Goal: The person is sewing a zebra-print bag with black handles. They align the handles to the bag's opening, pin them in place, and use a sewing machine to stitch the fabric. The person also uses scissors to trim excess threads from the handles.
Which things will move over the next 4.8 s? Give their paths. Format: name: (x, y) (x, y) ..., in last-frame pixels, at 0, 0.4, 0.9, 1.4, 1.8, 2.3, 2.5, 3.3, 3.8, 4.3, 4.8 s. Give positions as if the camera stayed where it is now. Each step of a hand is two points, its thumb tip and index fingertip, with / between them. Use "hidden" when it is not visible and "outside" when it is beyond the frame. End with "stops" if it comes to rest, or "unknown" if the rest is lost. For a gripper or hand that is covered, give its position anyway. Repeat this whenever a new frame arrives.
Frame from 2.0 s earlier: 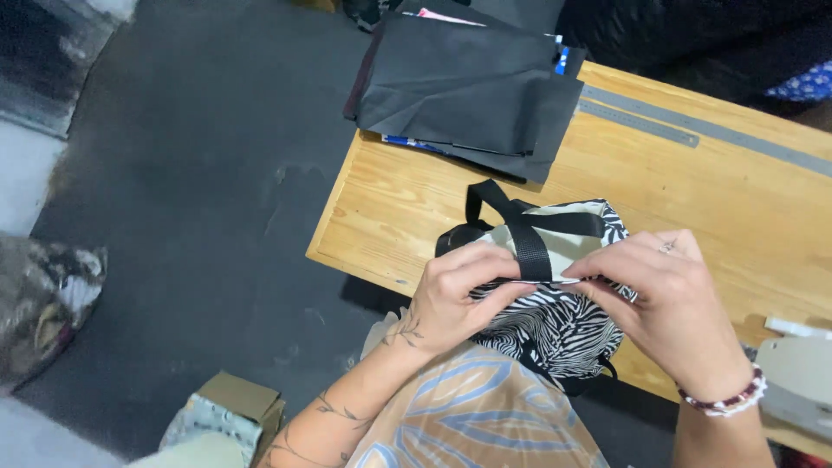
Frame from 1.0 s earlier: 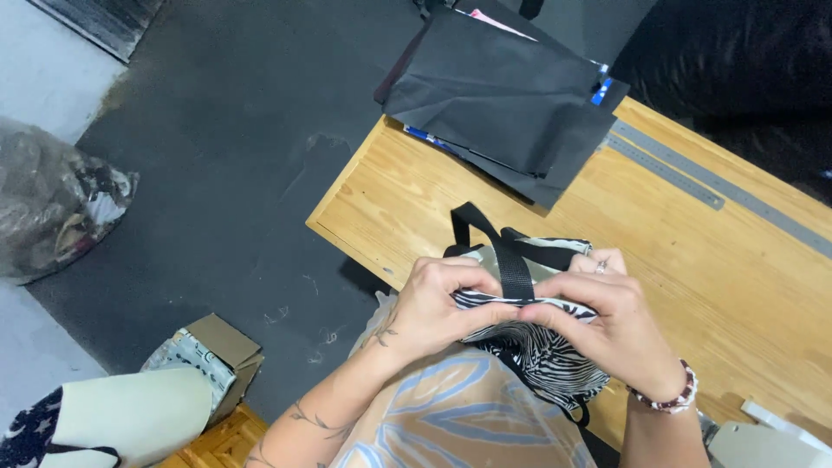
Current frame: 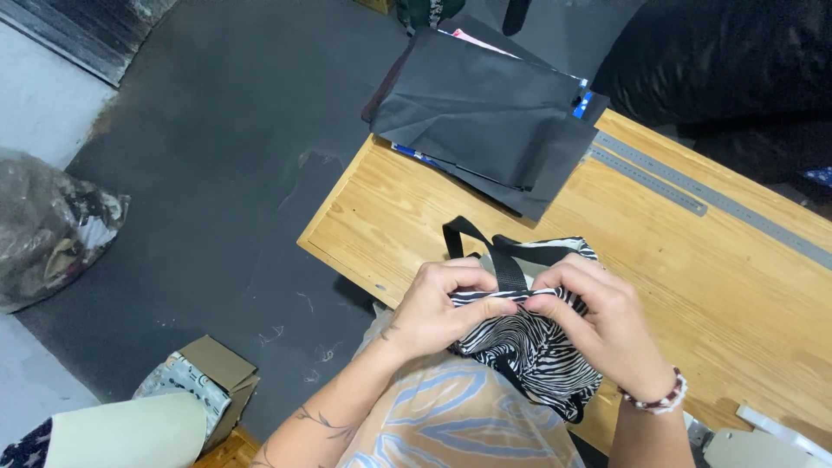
zebra-print bag with black handles: (524, 328) (523, 330) (522, 318) (522, 313) (537, 322) (491, 315) (496, 318) (503, 324) (513, 336) (521, 341) (511, 349)
left hand: (515, 305)/(504, 305) (518, 320)/(496, 315) (471, 283)/(444, 298) (447, 275)/(431, 285) (500, 296)/(484, 304) (496, 298)/(473, 310) (497, 298)/(472, 310) (501, 312)/(495, 307) (505, 322)/(502, 328) (520, 343)/(523, 345) (498, 337)/(504, 337)
right hand: (529, 300)/(535, 299) (535, 293)/(530, 296) (708, 281)/(705, 278) (578, 346)/(581, 354) (634, 311)/(642, 299) (518, 289)/(528, 294) (518, 291)/(525, 298) (519, 301)/(530, 309) (536, 317)/(544, 324) (526, 362)/(552, 357) (539, 340)/(528, 339)

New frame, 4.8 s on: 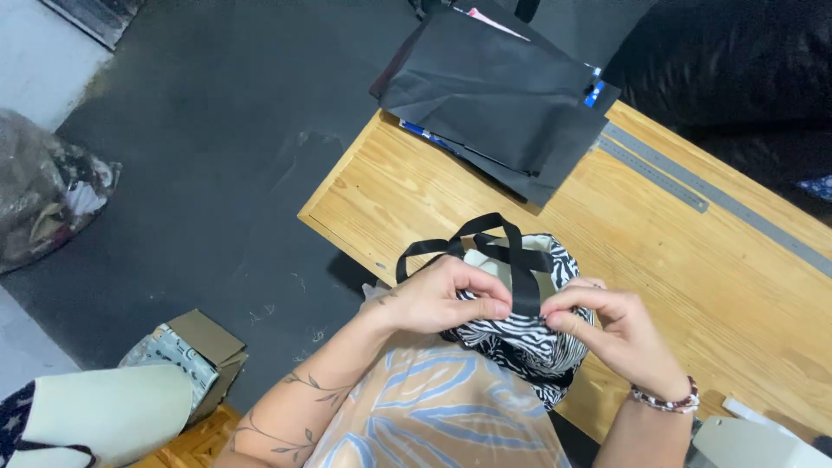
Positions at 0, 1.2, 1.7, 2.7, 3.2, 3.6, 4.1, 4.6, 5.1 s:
zebra-print bag with black handles: (520, 325) (291, 318) (290, 316) (326, 282) (391, 252) (455, 240) (466, 196) (450, 230) (464, 233)
left hand: (510, 312)/(514, 313) (238, 330)/(248, 328) (244, 288)/(269, 281) (266, 225)/(291, 223) outside/(534, 9) (487, 37)/(485, 75) outside (528, 170)/(535, 155) (509, 249)/(513, 238)
right hand: (548, 318)/(537, 317) (414, 312)/(436, 291) (283, 363)/(291, 357) (383, 294)/(385, 299) (443, 290)/(457, 295) (510, 270)/(511, 278) (541, 196)/(522, 201) (514, 222)/(514, 212) (518, 251)/(519, 247)

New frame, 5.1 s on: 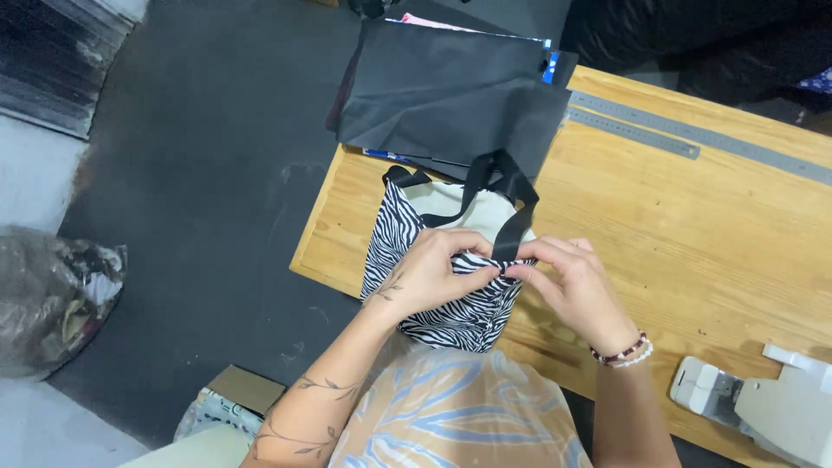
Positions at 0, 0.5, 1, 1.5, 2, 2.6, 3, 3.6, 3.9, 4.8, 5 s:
zebra-print bag with black handles: (449, 266) (448, 278) (447, 282) (447, 285) (449, 282) (455, 279) (459, 273) (451, 272) (440, 276) (437, 280) (435, 280)
left hand: (497, 274)/(498, 261) (490, 279)/(498, 268) (487, 288)/(488, 284) (492, 296)/(490, 284) (487, 286)/(488, 279) (500, 282)/(497, 274) (495, 271)/(492, 264) (494, 268)/(485, 268) (483, 275)/(480, 275) stops
right hand: (508, 271)/(508, 265) (504, 276)/(521, 286) (504, 297)/(513, 287) (502, 301)/(515, 292) (507, 281)/(517, 289) (530, 269)/(532, 262) (603, 311)/(611, 300) (600, 311)/(606, 306) (571, 270)/(567, 268) (508, 265)/(507, 262) (504, 269)/(503, 264)

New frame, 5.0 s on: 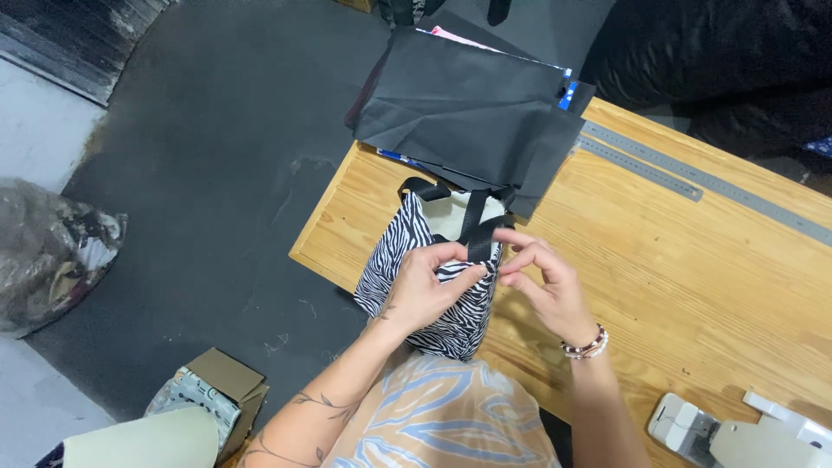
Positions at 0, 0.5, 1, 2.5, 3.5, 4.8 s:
zebra-print bag with black handles: (432, 277) (437, 275) (445, 278) (422, 269) (419, 257) (407, 278)
left hand: (479, 271)/(476, 271) (482, 278)/(471, 275) (478, 274)/(490, 276) (406, 225)/(437, 177) (400, 197)/(405, 199) (375, 271)/(397, 247)
right hand: (500, 275)/(500, 270) (502, 282)/(509, 281) (506, 291)/(510, 289) (511, 292)/(523, 286) (499, 281)/(512, 276) (391, 297)/(400, 309)

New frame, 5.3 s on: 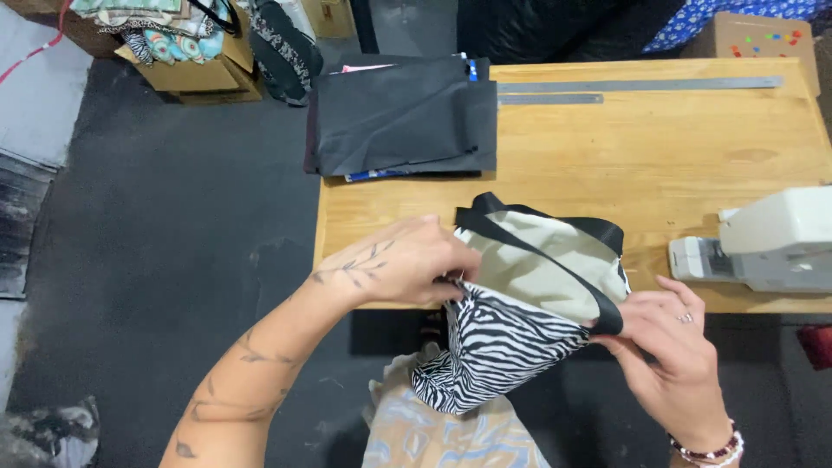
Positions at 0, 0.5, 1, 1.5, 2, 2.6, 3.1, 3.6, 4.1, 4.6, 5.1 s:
zebra-print bag with black handles: (520, 312) (526, 395) (500, 363) (459, 266) (467, 228) (463, 231) (466, 236) (474, 230) stops
left hand: (457, 294)/(453, 282) (467, 410)/(473, 378) (445, 364)/(466, 360) (437, 269)/(433, 266) (451, 229)/(455, 231) (454, 235)/(454, 227) (450, 228)/(455, 238) (483, 232)/(484, 234) (477, 233)/(485, 235) (458, 240)/(461, 233) (461, 225)/(461, 232)
right hand: (595, 333)/(595, 327) (607, 377)/(611, 374) (569, 339)/(574, 333) (515, 251)/(514, 246) (512, 248)/(518, 235) (485, 251)/(479, 241) (491, 253)/(499, 258) (508, 248)/(488, 240) (505, 248)/(497, 242) (509, 245)/(501, 250) (509, 243)/(499, 237)

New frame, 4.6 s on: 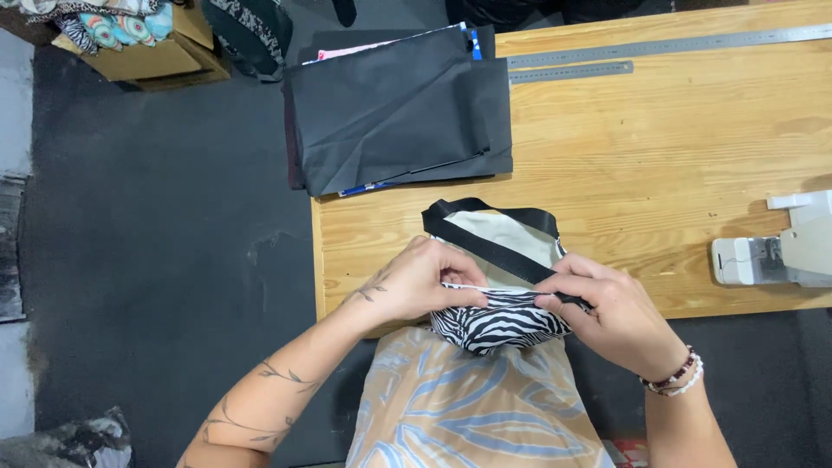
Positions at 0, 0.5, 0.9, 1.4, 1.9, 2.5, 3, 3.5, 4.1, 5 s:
zebra-print bag with black handles: (497, 286) (498, 283) (497, 285) (494, 285) (492, 285) (497, 286) (498, 287) (498, 284) (505, 266) (496, 259)
left hand: (485, 301)/(487, 290) (487, 284)/(487, 288) (488, 289)/(493, 293) (494, 302)/(484, 302) (475, 295)/(484, 291) (470, 308)/(475, 292) (492, 307)/(494, 301) (492, 295)/(500, 285) (486, 272)/(495, 258) (490, 270)/(497, 258)
right hand: (543, 295)/(534, 298) (545, 296)/(531, 286) (536, 293)/(521, 288) (535, 295)/(535, 303) (532, 294)/(529, 297) (543, 294)/(540, 297) (537, 295)/(532, 295) (536, 292)/(526, 290) (641, 227)/(648, 225) (533, 249)/(512, 250)

